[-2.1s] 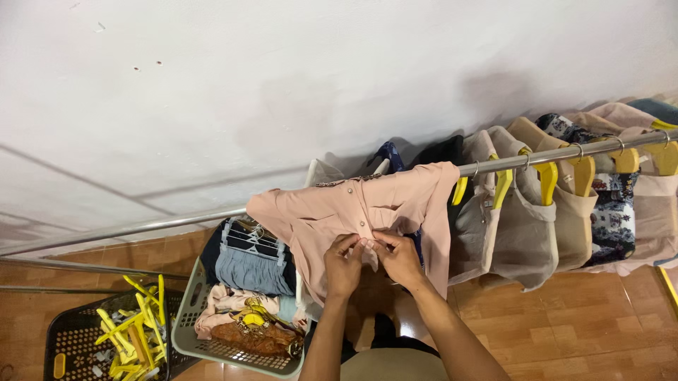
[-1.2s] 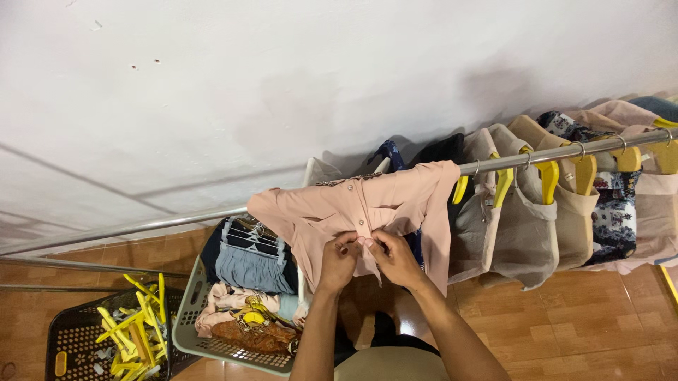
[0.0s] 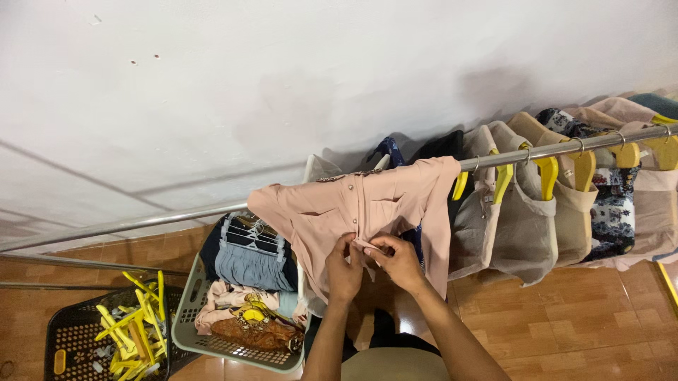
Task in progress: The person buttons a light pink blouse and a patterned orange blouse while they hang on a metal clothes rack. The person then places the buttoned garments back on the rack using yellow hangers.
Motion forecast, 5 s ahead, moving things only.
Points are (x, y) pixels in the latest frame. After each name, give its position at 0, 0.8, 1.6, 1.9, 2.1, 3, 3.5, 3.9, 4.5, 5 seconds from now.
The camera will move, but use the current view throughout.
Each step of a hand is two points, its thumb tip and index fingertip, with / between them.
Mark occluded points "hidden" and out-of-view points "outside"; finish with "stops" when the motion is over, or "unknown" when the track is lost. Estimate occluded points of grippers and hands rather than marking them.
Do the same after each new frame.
left hand: (353, 244)/(354, 236) (362, 251)/(360, 244) (362, 248)/(361, 241) (361, 250)/(363, 243) (361, 250)/(364, 243) (366, 250)/(363, 241) (365, 249)/(363, 243) (363, 247)/(364, 244) (364, 257)/(365, 255) (367, 265)/(367, 262)
right hand: (367, 251)/(367, 245) (369, 249)/(372, 241) (369, 248)/(370, 240) (368, 247)/(370, 243) (369, 247)/(371, 239) (367, 250)/(372, 239) (371, 246)/(373, 244) (371, 259)/(372, 252) (369, 266)/(372, 257) (372, 266)/(373, 262)

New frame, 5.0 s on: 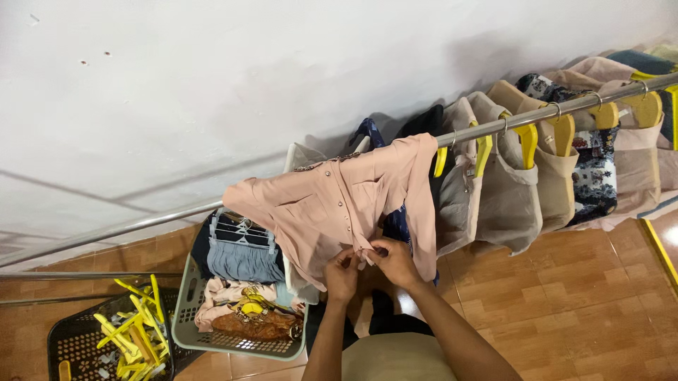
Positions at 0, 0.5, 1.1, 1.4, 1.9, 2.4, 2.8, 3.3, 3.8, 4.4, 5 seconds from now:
left hand: (359, 252)/(360, 249) (360, 252)/(359, 247) (359, 250)/(362, 245) (361, 250)/(359, 246) (365, 252)/(361, 245) (361, 249)/(359, 246) (348, 237)/(348, 238) (347, 239)/(338, 237) (359, 250)/(355, 242) (357, 252)/(351, 241) (352, 252)/(347, 238)

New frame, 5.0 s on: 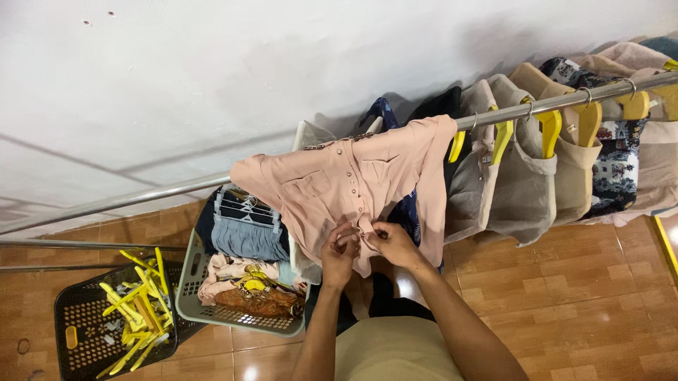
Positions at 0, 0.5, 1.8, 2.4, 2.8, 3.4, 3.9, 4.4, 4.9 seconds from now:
left hand: (356, 238)/(352, 224) (363, 242)/(353, 225) (362, 242)/(351, 241) (348, 238)/(351, 250) (348, 249)/(352, 236) (342, 235)/(348, 236) (350, 236)/(354, 237) (349, 232)/(352, 239) (352, 230)/(354, 241)
right hand: (368, 236)/(368, 235) (366, 239)/(364, 242) (365, 232)/(362, 232) (359, 247)/(359, 243) (368, 233)/(364, 232) (360, 246)/(359, 244) (360, 239)/(358, 236) stops

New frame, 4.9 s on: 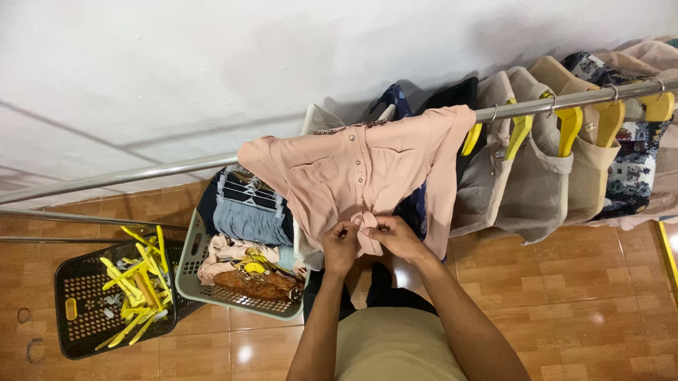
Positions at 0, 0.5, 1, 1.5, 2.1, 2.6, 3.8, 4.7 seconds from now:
light pink blouse on yellow hanger: (359, 175) (359, 175) (358, 175) (358, 177) (362, 181) (361, 175) (366, 239) (376, 282)
white printed T-shirt on yellow hanger: (320, 120) (320, 120) (320, 120) (320, 120) (320, 120) (320, 120) (320, 120) (281, 172)
left hand: (359, 220)/(361, 230) (357, 220)/(358, 227) (367, 229)/(359, 224) (367, 230)/(363, 226) (369, 195)/(364, 197) (376, 207)/(368, 212) (277, 226)/(284, 229) (320, 203)/(330, 201)
right hand: (364, 232)/(361, 228) (365, 231)/(355, 227) (375, 226)/(363, 216) (376, 226)/(370, 220) (381, 255)/(380, 259) (359, 116)/(382, 119) (397, 267)/(404, 247) (403, 265)/(414, 258)

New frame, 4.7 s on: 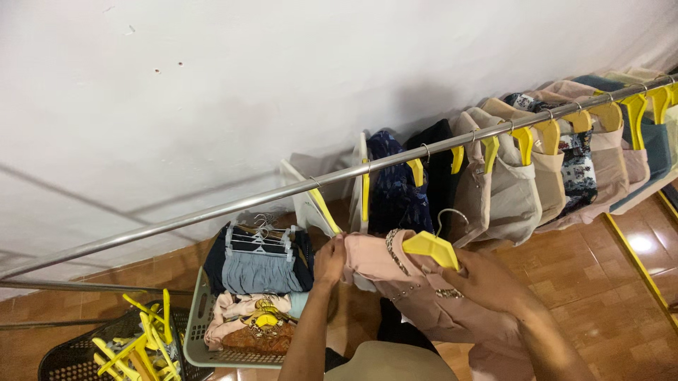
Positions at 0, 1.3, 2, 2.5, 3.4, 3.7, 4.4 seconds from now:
light pink blouse on yellow hanger: (418, 291) (445, 332) (395, 293) (360, 244) (352, 238) stops
white printed T-shirt on yellow hanger: (312, 206) (324, 214) (320, 216) (322, 213) (320, 217) (316, 227) (313, 230)
left hand: (339, 236)/(345, 234) (358, 259)/(350, 250) (339, 252)/(335, 238) (343, 256)/(338, 242) (340, 263)/(339, 251) (318, 282)/(317, 272) (284, 358)/(284, 347)
right hand: (440, 271)/(445, 265) (431, 291)/(443, 292) (368, 258)/(376, 252) (343, 208)/(349, 207) (344, 219)/(354, 199) (314, 251)/(315, 241) (298, 325)/(295, 324)

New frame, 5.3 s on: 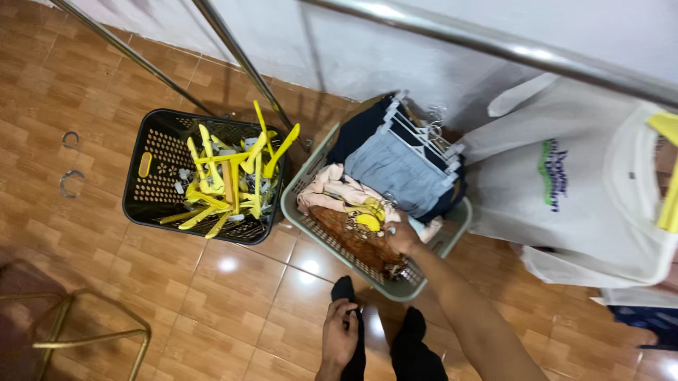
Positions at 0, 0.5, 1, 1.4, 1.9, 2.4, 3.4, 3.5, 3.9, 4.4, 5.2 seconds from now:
orange patterned blouse on yellow hanger: (356, 241) (350, 238) (346, 254) (357, 255) (409, 301) (546, 288) outside outside outside outside outside
left hand: (353, 313)/(355, 307) (331, 311)/(332, 305) (338, 293)/(336, 269) (355, 261)/(351, 216) (386, 258)/(387, 228) (560, 239)/(560, 175) outside outside outside outside/(672, 69) outside
right hand: (386, 233)/(383, 228) (370, 238)/(374, 234) (380, 286)/(380, 277) (406, 280)/(404, 273) (481, 270)/(493, 239) outside outside outside outside outside outside

